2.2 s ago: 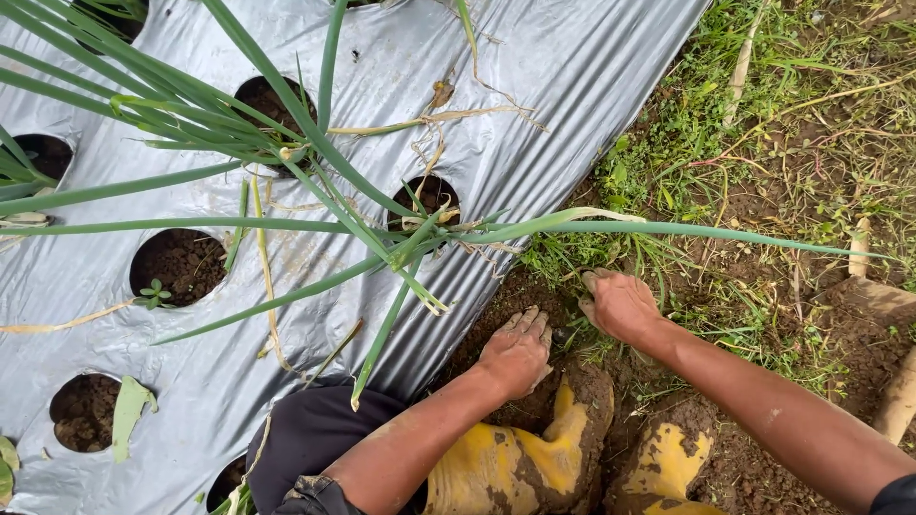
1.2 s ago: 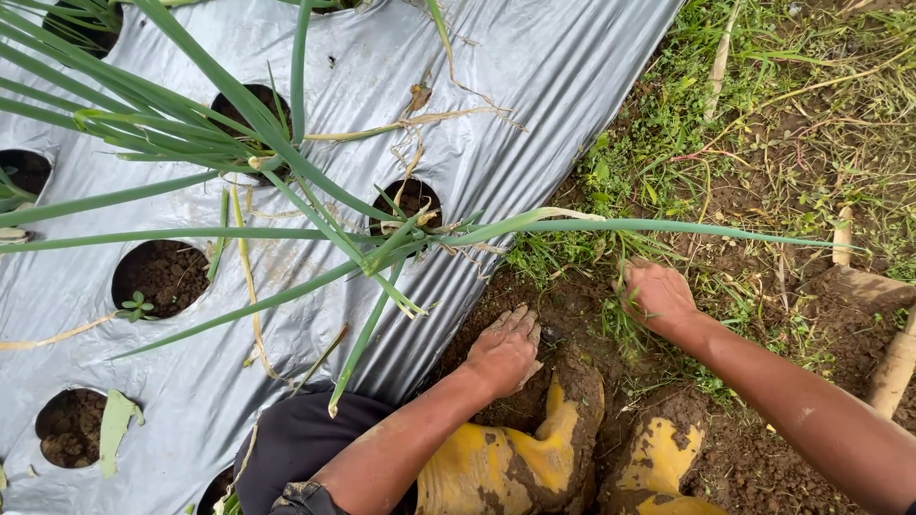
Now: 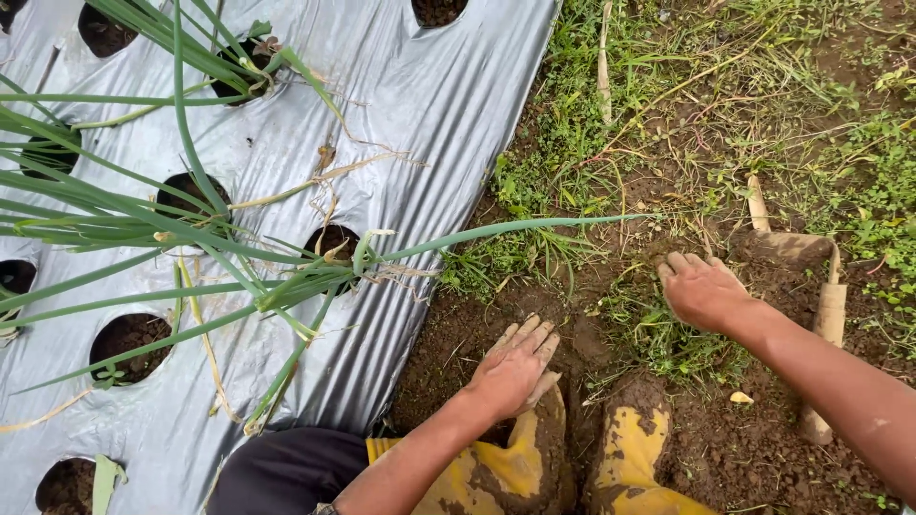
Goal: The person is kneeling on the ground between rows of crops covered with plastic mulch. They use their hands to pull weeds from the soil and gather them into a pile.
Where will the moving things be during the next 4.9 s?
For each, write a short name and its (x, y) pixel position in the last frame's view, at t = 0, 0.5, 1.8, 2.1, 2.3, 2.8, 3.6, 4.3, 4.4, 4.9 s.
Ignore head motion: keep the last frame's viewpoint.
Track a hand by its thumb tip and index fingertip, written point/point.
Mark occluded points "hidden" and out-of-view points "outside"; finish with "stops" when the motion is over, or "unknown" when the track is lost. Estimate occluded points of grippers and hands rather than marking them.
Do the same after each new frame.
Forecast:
tuft of grassy weeds: (552, 255) (552, 255) (552, 246) (548, 245) (540, 254) (613, 278) hidden hidden hidden hidden
left hand: (561, 375)/(555, 343) (536, 358)/(527, 332) (524, 342)/(510, 308) (523, 341)/(511, 305) stops
right hand: (663, 285)/(661, 269) (580, 279)/(583, 292) (557, 263)/(545, 247) (534, 268)/(530, 264) (533, 263)/(528, 264) (611, 248)/(618, 240) (526, 277)/(531, 260) (520, 263)/(522, 247) (522, 263)/(526, 246) (524, 258)/(534, 239)

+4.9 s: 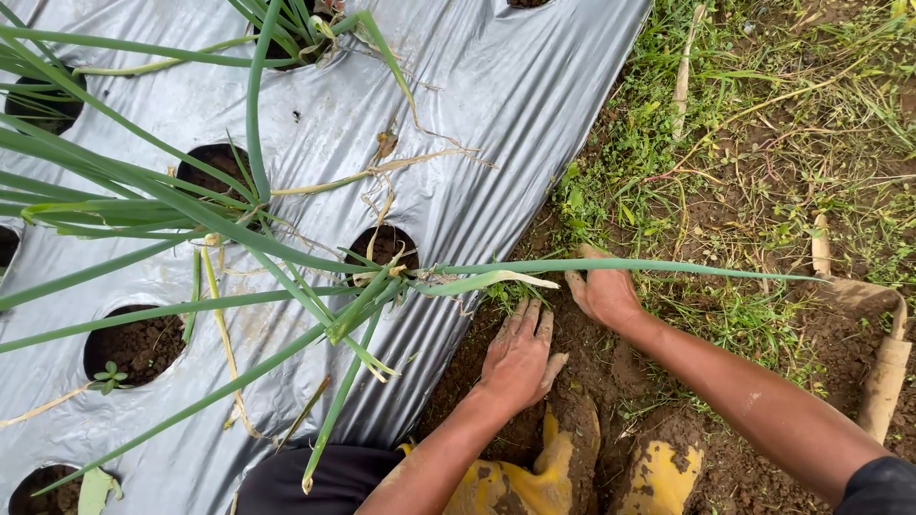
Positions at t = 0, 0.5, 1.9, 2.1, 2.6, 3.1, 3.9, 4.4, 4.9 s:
bunch of thin green weeds: (514, 290) (514, 290) (514, 290) (521, 294) (565, 296) (533, 298) (541, 297) (536, 298) (516, 289)
left hand: (568, 360)/(548, 318) (566, 361)/(547, 320) (561, 368)/(541, 333) (553, 381)/(531, 361) (560, 375)/(539, 339) (552, 394)/(534, 359) (559, 386)/(539, 350) (552, 387)/(535, 362) (550, 372)/(528, 361)
right hand: (569, 274)/(579, 253) (564, 268)/(566, 248) (551, 294)/(556, 271) (528, 299)/(535, 281) (553, 297)/(563, 280) (526, 319)/(541, 315) (532, 300)/(548, 303) (521, 305)/(549, 314) (511, 288)/(509, 260)

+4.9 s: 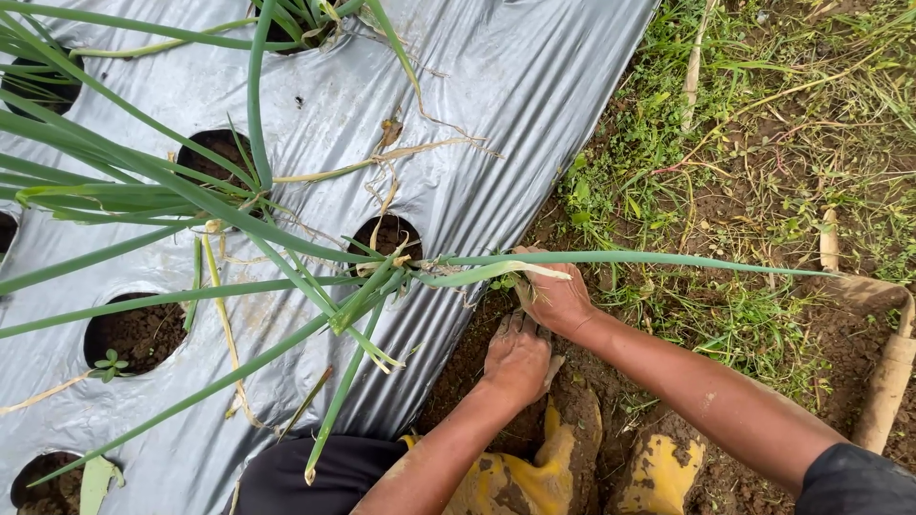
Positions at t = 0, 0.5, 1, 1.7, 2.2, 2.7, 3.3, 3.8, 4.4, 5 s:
bunch of thin green weeds: (521, 282) (546, 287) (524, 282) (530, 284) (521, 295) (518, 299) (520, 294) (521, 290) (523, 289) (525, 283)
left hand: (553, 366)/(531, 355) (557, 371)/(537, 348) (557, 370)/(538, 342) (554, 368)/(534, 347) (558, 364)/(538, 349) (557, 364)/(534, 327) stops
right hand: (516, 281)/(513, 253) (549, 288)/(545, 278) (531, 281)/(535, 260) (521, 284)/(517, 252) (523, 294)/(524, 280) (521, 305)/(533, 293) (557, 275)/(567, 255) (505, 299)/(524, 304) (510, 302)/(527, 309) (505, 276)/(524, 264)

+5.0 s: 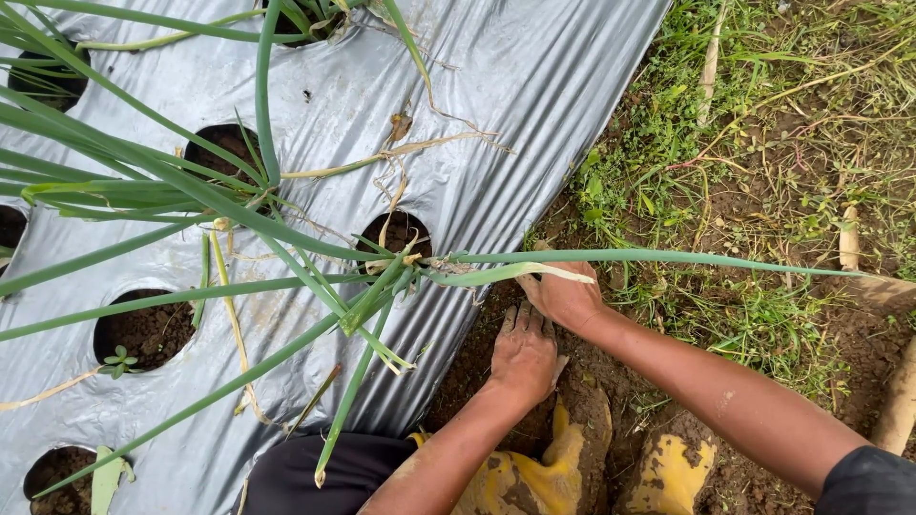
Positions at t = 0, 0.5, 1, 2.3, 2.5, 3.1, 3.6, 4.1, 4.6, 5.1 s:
bunch of thin green weeds: (537, 279) (549, 284) (524, 287) (697, 329) (736, 351) hidden hidden hidden hidden hidden
handful of small weeds: hidden hidden hidden (678, 229) (678, 229) (640, 216) (633, 224) (658, 233) (634, 233) (640, 237)
left hand: (565, 360)/(543, 328) (567, 363)/(545, 340) (566, 358)/(544, 332) (561, 296)/(570, 262) (573, 291)/(573, 254) (583, 304)/(573, 265) (558, 302)/(561, 264) (565, 300)/(573, 257) stops
right hand: (516, 272)/(535, 259) (540, 290)/(554, 294) (512, 293)/(538, 302) (701, 328)/(690, 300) (662, 306)/(644, 280) (602, 223)/(608, 239) (600, 248)/(604, 253) (648, 235)/(647, 230) (616, 240)/(621, 253) (628, 248)/(637, 238)

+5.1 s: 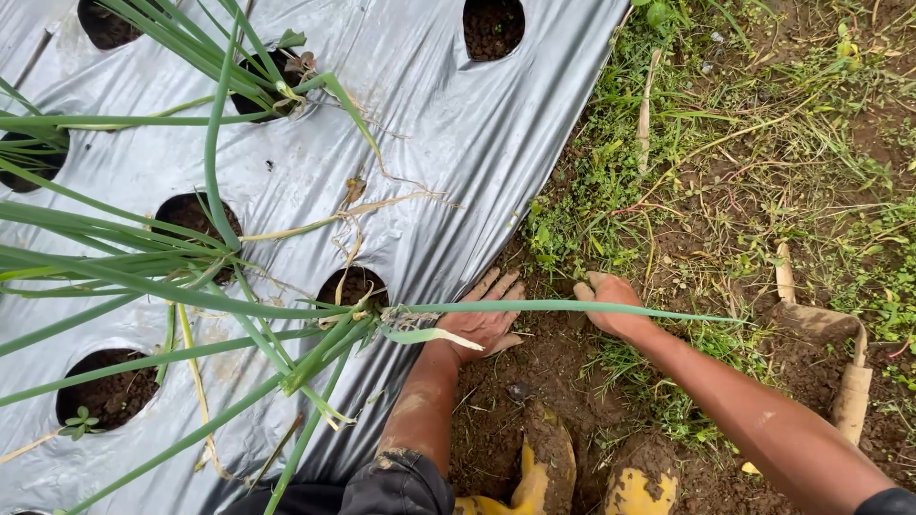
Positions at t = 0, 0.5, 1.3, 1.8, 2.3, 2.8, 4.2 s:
handful of small weeds: (587, 279) (642, 334) (636, 365) hidden hidden hidden hidden
left hand: (523, 342)/(523, 300) (524, 328)/(533, 304) (517, 312)/(532, 304) (524, 329)/(532, 302) (520, 329)/(531, 305) (518, 323)/(536, 292) (524, 342)/(525, 299)
right hand: (579, 288)/(590, 278) (658, 322)/(664, 310) (576, 289)/(580, 285) (570, 302)/(571, 302) (559, 301)/(561, 301) (539, 286)/(545, 282) (551, 273)/(559, 257)

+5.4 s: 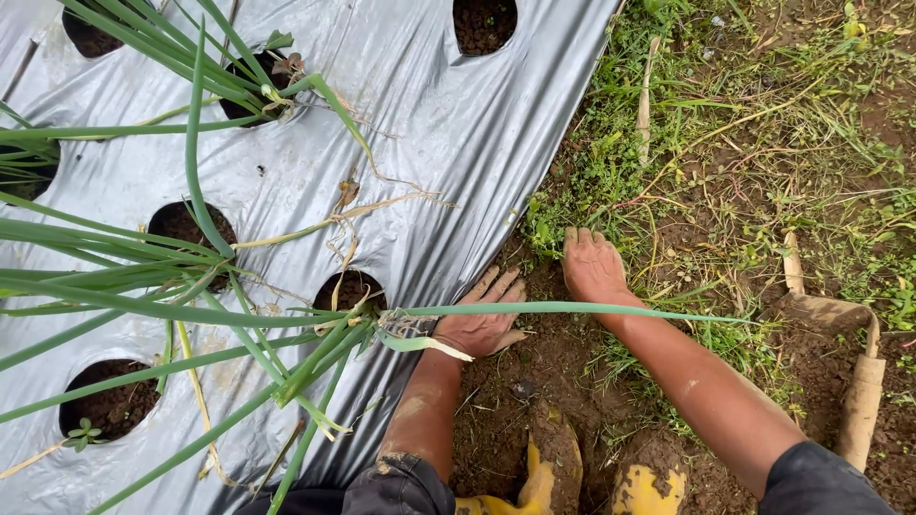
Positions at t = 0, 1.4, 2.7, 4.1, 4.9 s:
clump of leafy weeds: (548, 229) (540, 224) (546, 237) (538, 238) (558, 246)
right hand: (564, 245)/(571, 240) (538, 250)/(559, 221) (559, 246)/(562, 228) (526, 239)/(530, 222) (542, 249)/(549, 236)

